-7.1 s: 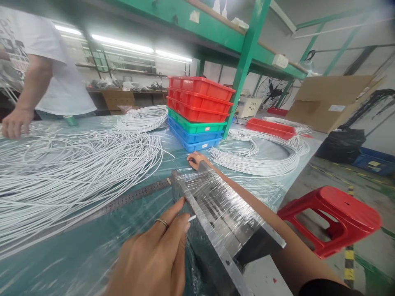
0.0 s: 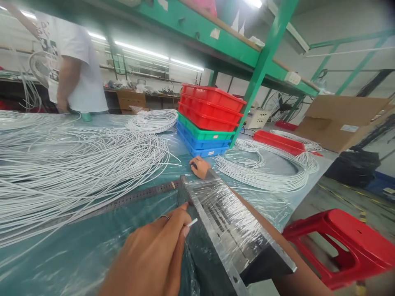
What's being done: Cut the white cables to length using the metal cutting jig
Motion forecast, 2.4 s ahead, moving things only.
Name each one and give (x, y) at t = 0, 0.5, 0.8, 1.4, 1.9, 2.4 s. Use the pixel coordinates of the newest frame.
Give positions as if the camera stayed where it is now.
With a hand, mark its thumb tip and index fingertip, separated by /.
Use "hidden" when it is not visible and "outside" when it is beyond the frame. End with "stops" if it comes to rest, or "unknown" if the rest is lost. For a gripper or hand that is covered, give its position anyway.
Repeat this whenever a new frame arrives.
white cable: (192, 223) (195, 223) (196, 223) (101, 284) outside outside
left hand: (184, 229)/(190, 232) (187, 225)/(196, 228) (188, 225)/(195, 234) (201, 228)/(201, 234) (187, 249)/(193, 235) (191, 242)/(192, 239)

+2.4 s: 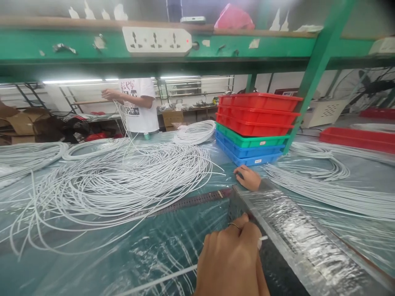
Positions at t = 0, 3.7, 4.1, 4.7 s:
white cable: (170, 276) hidden hidden (123, 274)

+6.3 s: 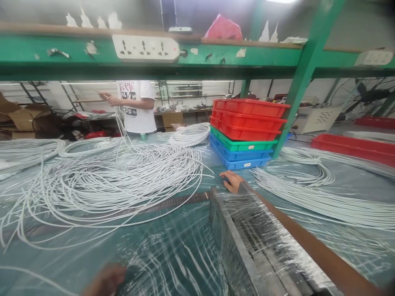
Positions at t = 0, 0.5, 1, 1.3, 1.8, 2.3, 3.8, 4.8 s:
white cable: (40, 277) (40, 277) (93, 264) (124, 257) (144, 258) (134, 259) (126, 262) (129, 263)

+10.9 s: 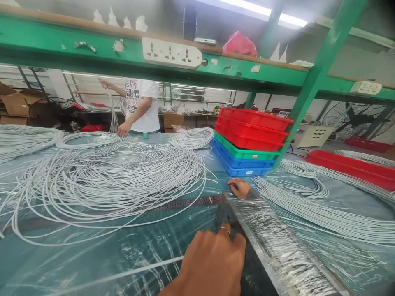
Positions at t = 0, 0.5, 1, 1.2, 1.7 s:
white cable: (139, 270) (146, 276) (145, 273) (146, 277) (152, 279)
left hand: (230, 267)/(234, 249) (232, 264)/(235, 247) (236, 270)/(238, 241) (239, 266)/(239, 239) (240, 257)/(242, 234)

